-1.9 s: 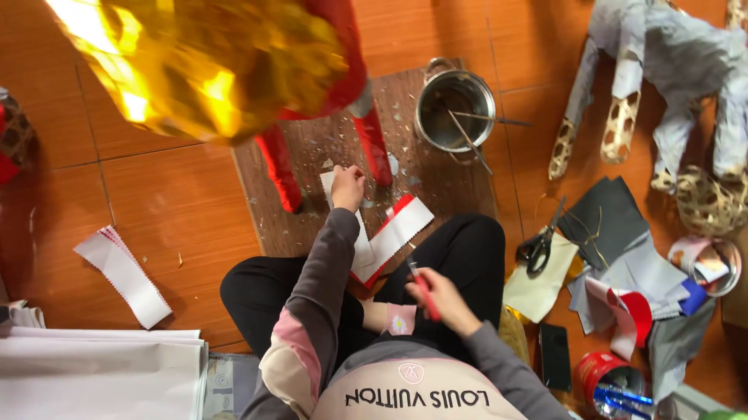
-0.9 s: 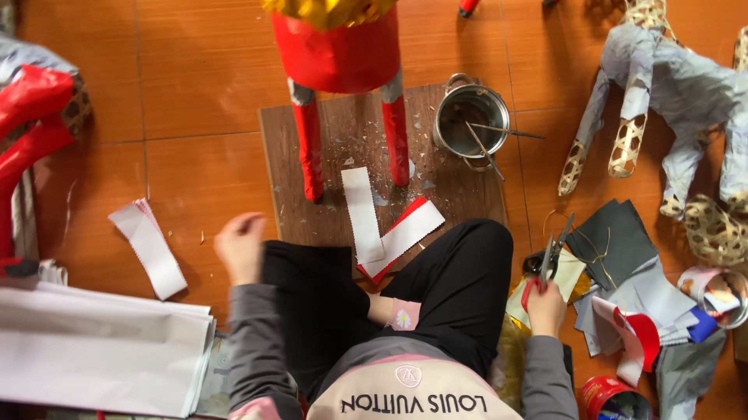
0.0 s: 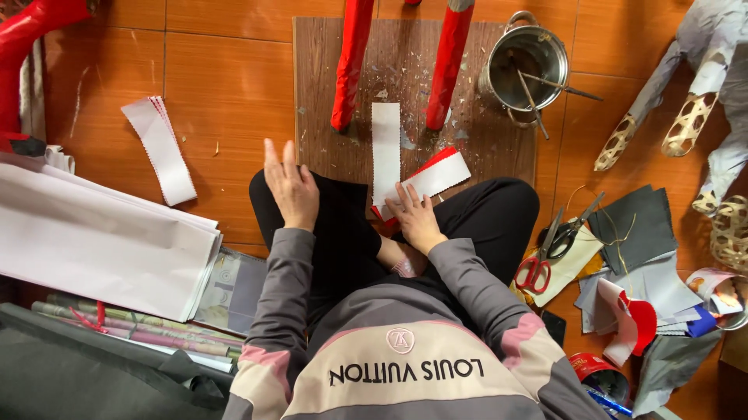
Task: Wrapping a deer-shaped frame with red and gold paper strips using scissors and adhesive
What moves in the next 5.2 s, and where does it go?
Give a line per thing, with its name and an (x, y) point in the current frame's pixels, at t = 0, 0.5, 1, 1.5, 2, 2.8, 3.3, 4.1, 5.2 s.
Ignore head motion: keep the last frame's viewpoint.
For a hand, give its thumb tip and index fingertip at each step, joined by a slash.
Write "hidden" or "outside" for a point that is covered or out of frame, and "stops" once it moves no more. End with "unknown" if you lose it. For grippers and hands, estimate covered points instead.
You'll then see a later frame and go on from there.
red paper strip with white back: (386, 152) (385, 140) (433, 106) hidden hidden hidden hidden hidden hidden
left hand: (298, 167)/(285, 139) (304, 167)/(294, 145) (368, 126)/(361, 110) unknown
right hand: (405, 218)/(387, 200) (390, 177)/(393, 177) (575, 84)/(572, 93) unknown

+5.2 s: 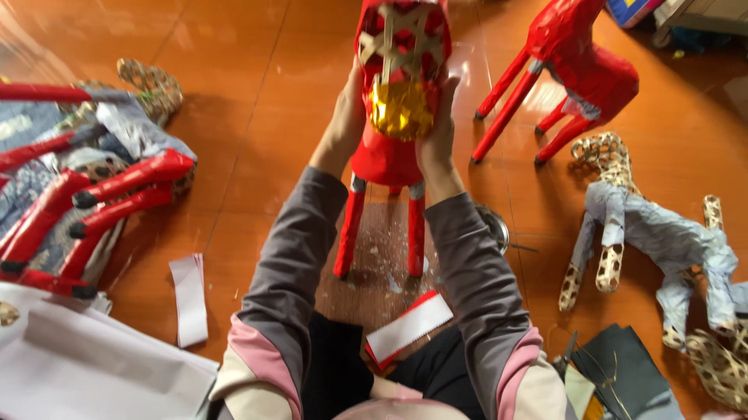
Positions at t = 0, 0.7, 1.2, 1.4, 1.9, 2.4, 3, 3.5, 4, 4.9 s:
red paper strip with white back: (409, 328) (409, 328) (409, 328) (409, 328) (417, 317) (423, 323) (425, 329) (381, 312) (380, 303) (373, 290)
thin wooden glue brush: (490, 255) (490, 255) (490, 255) (490, 255) (490, 255) (490, 255) (480, 239) (474, 240) (392, 294) (389, 353)
left hand: (360, 56)/(382, 48) (346, 211)/(347, 213) (374, 122)/(372, 115) (364, 185)/(366, 186) (395, 332)/(393, 330) (397, 343)/(388, 324) (393, 333)/(396, 326) (374, 315)/(373, 317) (382, 323)/(376, 320) (368, 310)/(366, 313)
right hand: (456, 82)/(429, 62) (404, 288)/(396, 286) (428, 325)/(420, 323) (431, 329)/(424, 327) (396, 324)/(398, 320) (542, 334)/(559, 319) (485, 269)/(483, 254) (480, 278)/(476, 267) (411, 316)/(406, 305) (412, 389)/(406, 373)

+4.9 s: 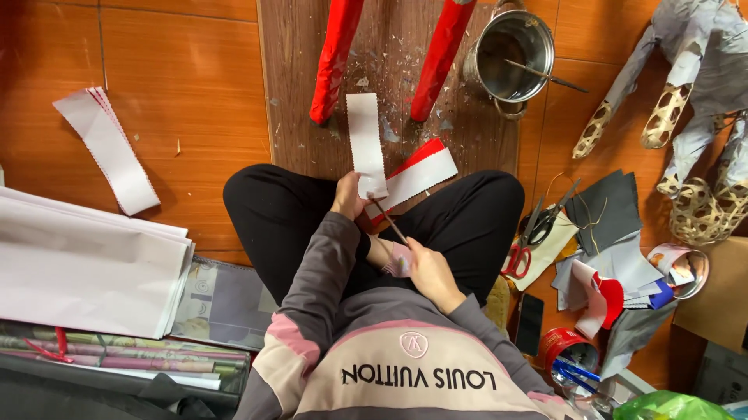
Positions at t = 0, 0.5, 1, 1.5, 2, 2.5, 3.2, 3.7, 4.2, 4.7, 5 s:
red paper strip with white back: (366, 144) (365, 151) (365, 152) (374, 136) (397, 135) (419, 140) hidden hidden hidden hidden hidden
thin wooden glue brush: (389, 220) (386, 134) (371, 131) (425, 178) (514, 97) hidden hidden hidden hidden hidden hidden
left hand: (362, 171)/(357, 171) (362, 179)/(363, 176) (361, 177)/(361, 174) (367, 148)/(370, 140) (385, 129)/(388, 117) (399, 134)/(395, 119) unknown
right hand: (414, 257)/(407, 239) (396, 174)/(394, 149) (388, 167)/(383, 146) (432, 195)/(426, 177) (523, 133)/(519, 121) (464, 148)/(460, 153) unknown

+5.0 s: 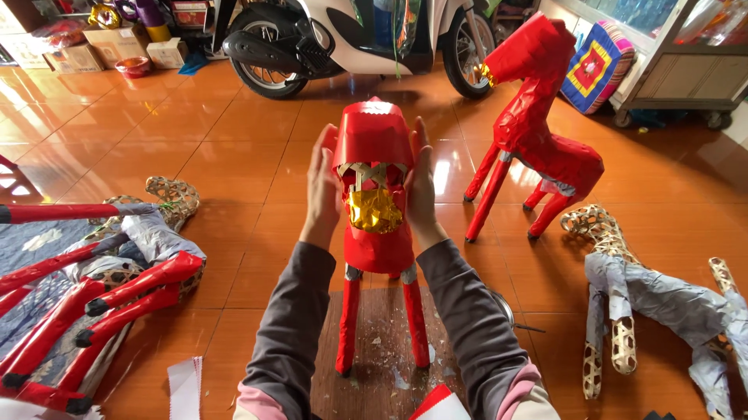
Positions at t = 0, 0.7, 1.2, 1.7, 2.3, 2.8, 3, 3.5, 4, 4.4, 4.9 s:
red paper strip with white back: (444, 411) (444, 411) (429, 418) outside (420, 417) (389, 391) stops
thin wooden glue brush: hidden hidden (487, 334) (486, 333) (466, 345) (441, 374) (401, 394) outside (421, 417) (387, 366) (412, 372)
left hand: (327, 146)/(337, 126) (315, 197)/(327, 182) outside outside outside (382, 417)/(381, 419) (382, 418)/outside outside (385, 417)/outside outside outside
right hand: (435, 135)/(412, 120) (465, 187)/(428, 175) (431, 393)/(434, 393) (492, 360)/(492, 349) (474, 370)/(462, 370) (454, 399)/(443, 399) (423, 413)/(417, 406) outside outside (402, 397)/(394, 380) (428, 408)/(420, 388)

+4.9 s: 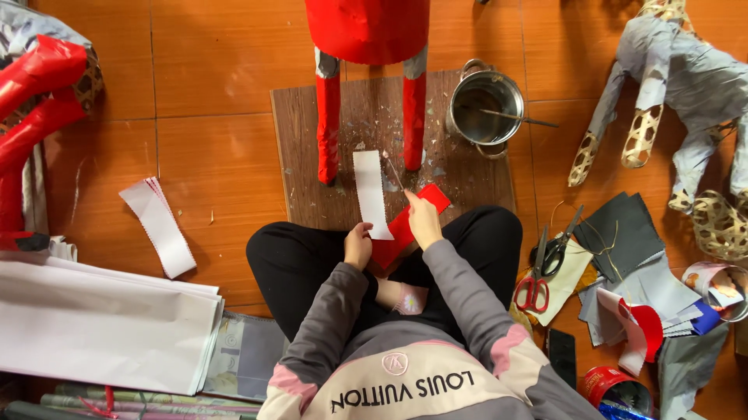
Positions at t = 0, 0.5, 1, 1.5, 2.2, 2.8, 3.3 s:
red paper strip with white back: (370, 194) (376, 173) (396, 192) outside outside outside outside
thin wooden glue brush: (396, 176) (491, 138) (509, 163) (558, 233) hidden hidden hidden
left hand: (364, 239)/(372, 224) (373, 189)/(370, 182) (395, 197)/(378, 158) outside outside outside outside
right hand: (413, 208)/(404, 190) (487, 150)/(485, 144) (432, 175)/(425, 179) outside outside outside outside

